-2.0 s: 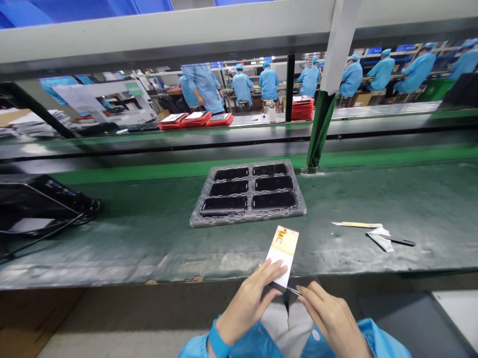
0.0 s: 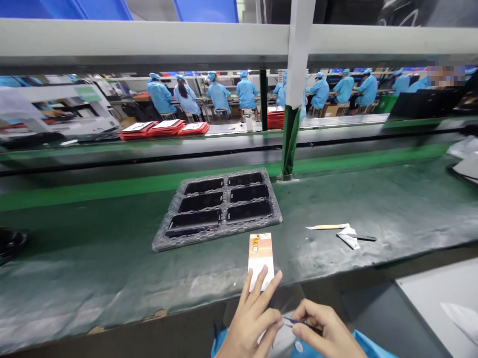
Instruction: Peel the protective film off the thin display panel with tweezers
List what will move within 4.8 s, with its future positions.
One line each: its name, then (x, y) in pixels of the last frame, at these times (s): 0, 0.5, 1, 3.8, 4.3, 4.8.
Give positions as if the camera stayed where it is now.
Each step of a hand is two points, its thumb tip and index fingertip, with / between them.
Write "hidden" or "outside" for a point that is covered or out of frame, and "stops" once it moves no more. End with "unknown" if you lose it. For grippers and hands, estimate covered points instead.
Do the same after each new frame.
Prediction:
metal tweezers: (300, 324) (321, 252) (329, 253) stops
white wiping cloth with black tool: (350, 237) (350, 237) (348, 236) (287, 340) (288, 289) (283, 286)
left hand: (268, 313)/(276, 325) (232, 293)/(237, 290) (255, 294)/(265, 284) (276, 326)/(274, 317) (271, 293)/(278, 281) (271, 292)/(280, 281)
right hand: (291, 326)/(294, 333) (325, 245)/(319, 240) (350, 232)/(348, 240) (297, 325)/(294, 334) (293, 289)/(293, 303) (289, 287)/(292, 300)

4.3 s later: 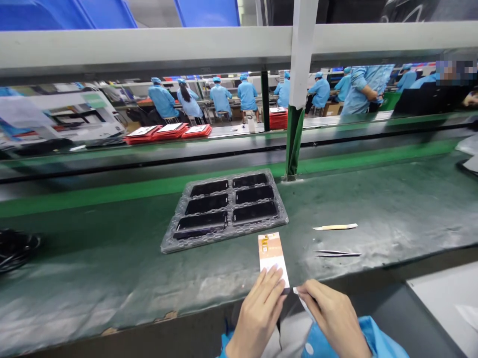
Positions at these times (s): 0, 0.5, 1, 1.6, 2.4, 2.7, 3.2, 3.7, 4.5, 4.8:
white wiping cloth with black tool: (297, 290) (292, 287) (299, 287) (300, 282) (301, 280) (303, 282) (304, 285) stops
left hand: (280, 295)/(286, 282) (280, 293)/(288, 282) (284, 294)/(290, 283) (291, 290)/(295, 278) (296, 290)/(298, 278) (295, 290)/(298, 278) (295, 289)/(298, 276) (293, 289)/(297, 277) stops
right hand: (302, 290)/(302, 304) (298, 289)/(301, 301) (306, 285)/(305, 297) (306, 284)/(308, 296) (307, 282)/(308, 293) (308, 279)/(308, 291) (308, 282)/(310, 294) (308, 278)/(307, 290) (310, 280)/(308, 293) (311, 276)/(306, 289)

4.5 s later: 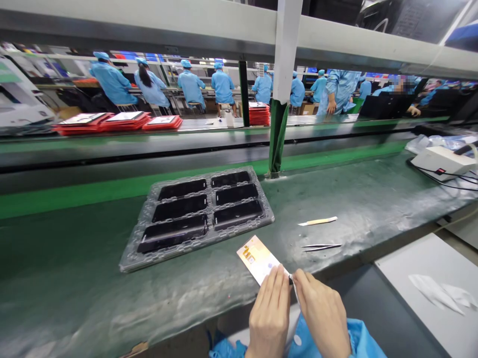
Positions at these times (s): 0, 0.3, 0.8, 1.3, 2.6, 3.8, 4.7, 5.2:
metal tweezers: (322, 247) (322, 247) (322, 247) (322, 247) (322, 247) (322, 247) (312, 257) (292, 302)
white wiping cloth with black tool: (294, 284) (294, 285) (297, 290) (294, 286) (299, 291) (321, 270) (344, 235) (344, 235)
left hand: (282, 290)/(287, 276) (281, 290)/(286, 275) (284, 287)/(287, 274) (283, 288)/(287, 275) (286, 287)/(289, 276) (284, 289)/(289, 278) (270, 306)/(278, 293) (268, 310)/(278, 294)
right hand: (300, 278)/(297, 290) (300, 273)/(295, 286) (301, 277)/(298, 289) (300, 274)/(295, 287) (301, 279)/(299, 288) (319, 256)/(316, 260) (316, 260)/(311, 265) (299, 304)/(290, 306)

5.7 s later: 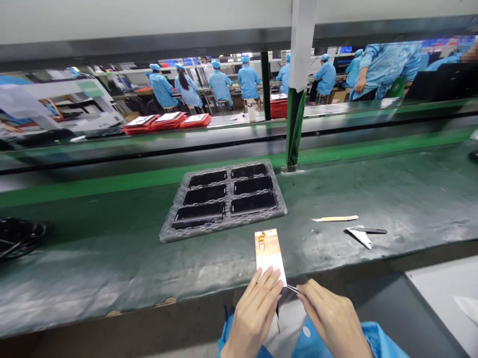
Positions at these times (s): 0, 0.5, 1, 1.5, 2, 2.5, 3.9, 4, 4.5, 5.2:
thin white and orange display panel: (270, 259) (269, 259) (270, 258) (270, 259) (271, 259) (271, 259) (267, 255) (267, 254) (265, 249) (267, 253)
metal tweezers: (294, 289) (294, 289) (293, 289) (293, 291) (291, 295) (294, 294) (309, 264) (309, 262) (319, 262) (295, 286)
left hand: (275, 295)/(285, 283) (275, 295)/(285, 283) (275, 295)/(285, 284) (274, 294)/(284, 284) (272, 295)/(282, 286) (271, 295)/(283, 286) (268, 293)/(277, 281) (272, 288)/(278, 276) (301, 240)/(297, 245) (272, 289)/(276, 267)
right hand: (304, 293)/(297, 297) (303, 292)/(301, 302) (304, 292)/(299, 303) (292, 292)/(300, 303) (292, 295)/(293, 305) (295, 291)/(296, 303) (307, 267)/(307, 272) (310, 266)/(308, 269) (318, 265)/(314, 266) (301, 292)/(293, 288)

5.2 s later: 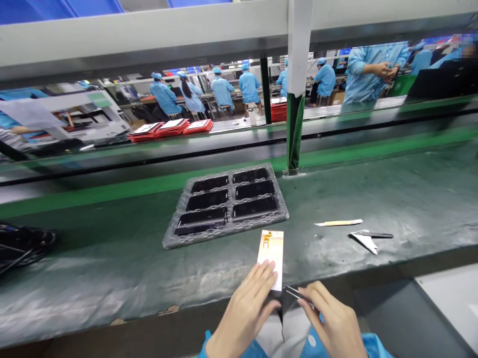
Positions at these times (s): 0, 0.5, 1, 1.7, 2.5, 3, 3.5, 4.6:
thin white and orange display panel: (270, 260) (270, 262) (270, 262) (270, 262) (270, 262) (270, 262) (270, 262) (279, 253)
metal tweezers: (298, 294) (291, 294) (289, 293) (294, 295) (290, 293) (289, 293) (294, 295) (333, 246)
left hand: (275, 297)/(279, 274) (269, 294)/(279, 276) (270, 294)/(279, 276) (270, 294)/(280, 276) (271, 295)/(280, 275) (270, 295)/(281, 275) (270, 294)/(280, 276) (289, 284)/(291, 266)
right hand: (305, 300)/(296, 296) (301, 298)/(292, 299) (301, 297)/(292, 299) (296, 293)/(295, 306) (300, 296)/(293, 300) (299, 296)/(294, 306) (300, 297)/(293, 299) (364, 227)/(360, 233)

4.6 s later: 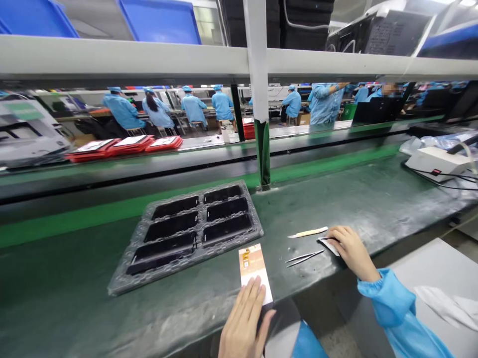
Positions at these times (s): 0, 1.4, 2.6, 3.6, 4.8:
white wiping cloth with black tool: (330, 246) (284, 337) (274, 299) (272, 298) (271, 295)
left hand: (265, 308)/(267, 286) (277, 342)/(277, 334) (266, 309)/(271, 298) (266, 309)/(270, 294) (265, 309)/(270, 295)
right hand: (329, 235)/(327, 241) (292, 333)/(287, 341) (286, 294)/(282, 312) (291, 297)/(281, 309) (287, 292)/(281, 307)

